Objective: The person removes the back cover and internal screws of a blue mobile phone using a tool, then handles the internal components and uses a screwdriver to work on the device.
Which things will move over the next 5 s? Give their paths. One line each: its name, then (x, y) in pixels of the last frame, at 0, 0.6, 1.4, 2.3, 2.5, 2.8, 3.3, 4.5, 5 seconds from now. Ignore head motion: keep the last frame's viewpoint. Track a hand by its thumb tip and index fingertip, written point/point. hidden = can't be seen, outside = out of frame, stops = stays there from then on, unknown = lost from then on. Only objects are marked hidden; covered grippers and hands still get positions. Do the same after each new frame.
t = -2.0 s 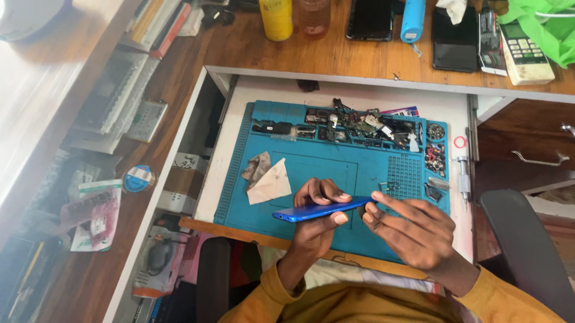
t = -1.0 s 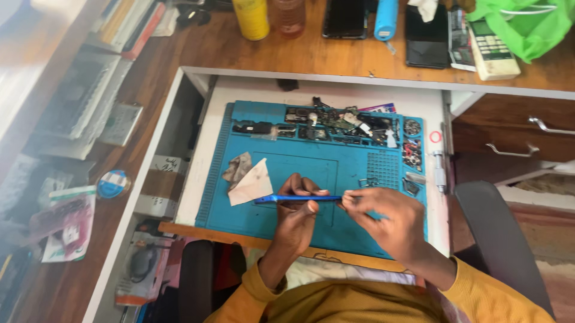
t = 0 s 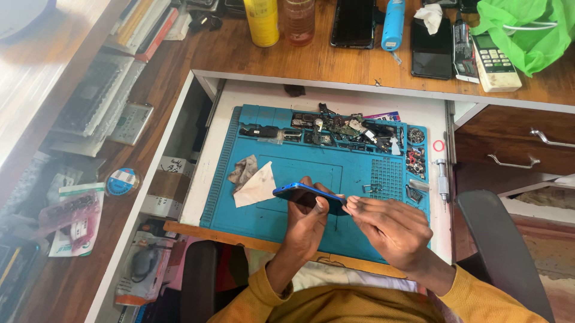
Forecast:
blue phone back cover: (311, 191) (312, 191) (318, 204) (315, 193) (320, 196) (314, 194) (313, 192) (319, 203) (316, 196)
left hand: (326, 200)/(315, 200) (325, 199)/(316, 197) (347, 214)/(323, 208) (331, 201)/(317, 197) (334, 207)/(323, 199) (323, 202)/(323, 192) (325, 204)/(326, 194) (347, 211)/(320, 206) (341, 204)/(326, 201)
right hand: (352, 212)/(353, 205) (350, 213)/(351, 210) (359, 214)/(362, 210) (358, 201)/(345, 190) (356, 200)/(358, 185) (352, 209)/(350, 197) (349, 216)/(345, 205) (356, 209)/(356, 199) (356, 211)/(357, 202)

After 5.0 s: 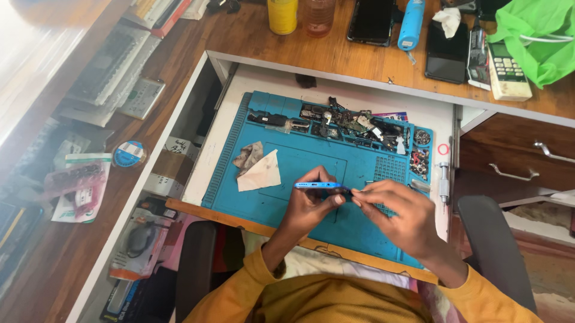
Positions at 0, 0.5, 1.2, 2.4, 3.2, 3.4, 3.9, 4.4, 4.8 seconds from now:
smartphone body: (321, 189) (321, 189) (336, 199) (337, 202) (341, 202) (345, 199) (350, 197) (354, 189) (354, 191)
blue phone back cover: (321, 186) (321, 185) (336, 197) (337, 199) (340, 199) (345, 198) (350, 193) (354, 183) (354, 188)
small flat black pry tool: (349, 192) (351, 193) (360, 201) hidden (373, 195) (367, 199) hidden hidden hidden
left hand: (345, 196)/(330, 192) (346, 196)/(329, 194) (354, 210)/(342, 199) (350, 216)/(326, 200) (349, 216)/(342, 199) (352, 212)/(349, 193) (359, 208)/(351, 194) (364, 197)/(347, 188) (365, 203)/(350, 195)
right hand: (359, 203)/(361, 194) (359, 203)/(362, 196) (372, 205)/(375, 193) (361, 217)/(361, 209) (383, 197)/(380, 186) (378, 202)/(374, 190) (387, 205)/(379, 191) (384, 196)/(374, 185) (384, 197)/(376, 183)

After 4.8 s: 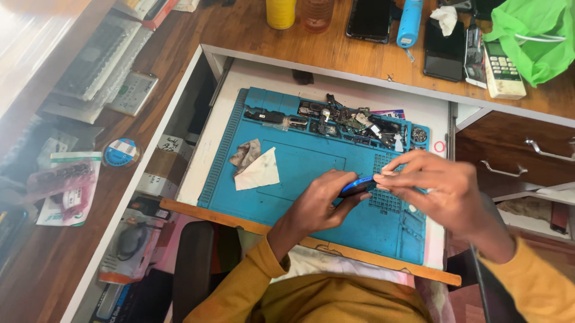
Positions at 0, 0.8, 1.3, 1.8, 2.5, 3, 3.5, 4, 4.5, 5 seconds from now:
smartphone body: (358, 187) (356, 183) (356, 172) (311, 183) (297, 181) (304, 187) (310, 184) (311, 187) (311, 187) (304, 188)
blue phone back cover: (358, 183) (359, 175) (355, 161) (316, 172) (302, 169) (308, 174) (312, 170) (312, 175) (311, 176) (305, 177)
small flat black pry tool: hidden hidden (446, 181) (380, 202) (340, 188) (347, 190) (356, 188) (364, 186) (367, 184) (366, 195)
left hand: (368, 198)/(354, 191) (364, 198)/(352, 185) (351, 179)/(331, 156) (306, 161)/(310, 164) (300, 160)/(284, 157) (306, 167)/(282, 164) (309, 163)/(287, 160) (314, 168)/(281, 169) (320, 168)/(276, 167) (308, 167)/(267, 163)
right hand: (389, 192)/(382, 177) (432, 152)/(413, 160) (395, 174)/(431, 178) (337, 221)/(368, 211) (350, 199)/(345, 187) (354, 200)/(354, 184) (360, 198)/(362, 186) (367, 194)/(371, 183) (365, 193)/(373, 191) (370, 197)/(370, 190)

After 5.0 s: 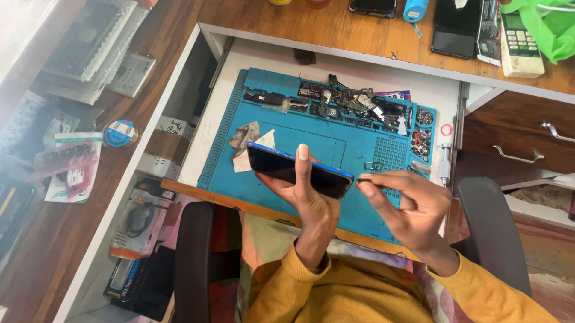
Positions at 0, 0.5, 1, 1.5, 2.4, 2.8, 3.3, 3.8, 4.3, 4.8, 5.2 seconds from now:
smartphone body: (300, 171) (299, 168) (299, 169) (297, 172) (315, 173) (332, 168) (328, 169) (330, 174) (327, 171) (337, 177) (335, 175)
blue phone back cover: (301, 161) (300, 158) (301, 159) (299, 164) (318, 154) (340, 155) (339, 155) (336, 157) (328, 152) (336, 157) (335, 154)
small flat black pry tool: (363, 180) (360, 181) (360, 178) (356, 183) (360, 175) (362, 172) (381, 167) (347, 150) (350, 155) stops
left hand: (304, 150)/(263, 145) (305, 151)/(260, 143) (312, 152)/(249, 146) (311, 159)/(247, 153) (320, 168)/(273, 156) (356, 163)/(321, 145) (353, 166)/(312, 137) (357, 170)/(319, 143) (364, 178)/(320, 153) (366, 187)/(326, 143) (358, 183)/(303, 120)
right hand: (367, 182)/(368, 175) (369, 186)/(368, 173) (367, 189)/(370, 173) (364, 190)/(361, 177) (358, 186)/(358, 174) (366, 181)/(360, 173) (387, 167)/(385, 161) (351, 155)/(351, 144) (354, 163)/(361, 158) (366, 163)/(361, 157) (358, 162)/(359, 151)

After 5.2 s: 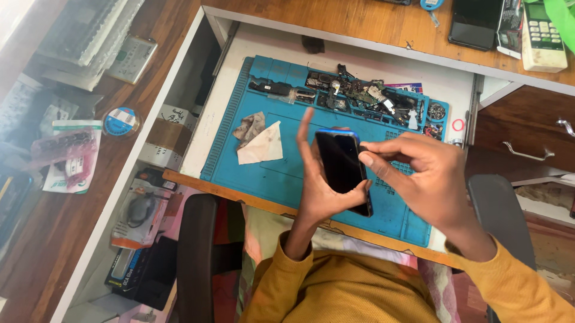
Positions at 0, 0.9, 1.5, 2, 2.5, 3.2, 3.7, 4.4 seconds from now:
smartphone body: (343, 171) (309, 161) (313, 162) (325, 158) (329, 158) (320, 173) (295, 179) (268, 181)
blue phone back cover: (344, 149) (310, 154) (314, 155) (326, 150) (332, 148) (338, 161) (348, 150) (305, 166)
small flat black pry tool: (362, 148) (355, 182) (358, 174) (364, 172) (365, 173) hidden hidden hidden
left hand: (367, 180)/(311, 112) (318, 153)/(268, 131) (328, 157)/(275, 131) (355, 168)/(288, 127) (358, 171)/(295, 122) (336, 183)/(297, 126) (300, 196)/(275, 127) (263, 174)/(249, 126)
right hand: (368, 158)/(370, 146) (358, 191)/(361, 181) (365, 182)/(359, 167) (371, 180)/(372, 165) (371, 176)/(373, 163) (375, 178)/(367, 180) (367, 167)/(362, 176) (357, 181)/(351, 167)

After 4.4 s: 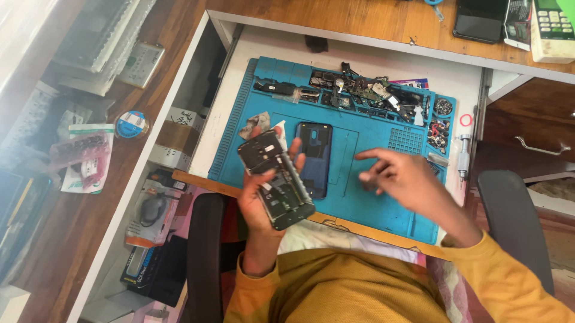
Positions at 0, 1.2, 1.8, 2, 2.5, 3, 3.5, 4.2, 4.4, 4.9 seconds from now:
smartphone body: (276, 179) (279, 183) (282, 182) (282, 182) (285, 183) (289, 186) (363, 168) (368, 172) stops
silver precision screwdriver: (464, 155) (464, 155) (464, 155) (464, 155) (464, 155) (464, 155) (464, 155) (464, 155) (464, 155) (481, 151)
small SIM card tray: (387, 157) (387, 157) (381, 156) (379, 156) (375, 155) hidden hidden hidden hidden hidden
left hand: (271, 173)/(257, 126) (272, 163)/(268, 135) (274, 163)/(272, 136) (274, 161)/(271, 134) (277, 161)/(274, 134) (284, 164)/(279, 137) (350, 153)/(323, 120) (334, 175)/(324, 141) (336, 177)/(326, 144) (337, 175)/(332, 152)
right hand: (364, 178)/(358, 164) (430, 149)/(423, 140) (348, 162)/(347, 156) (332, 156)/(329, 148) (392, 151)/(380, 148) (344, 151)/(339, 146) (375, 181)/(367, 184) (407, 167)/(413, 171) (466, 156)/(485, 148) (476, 151)/(484, 151)

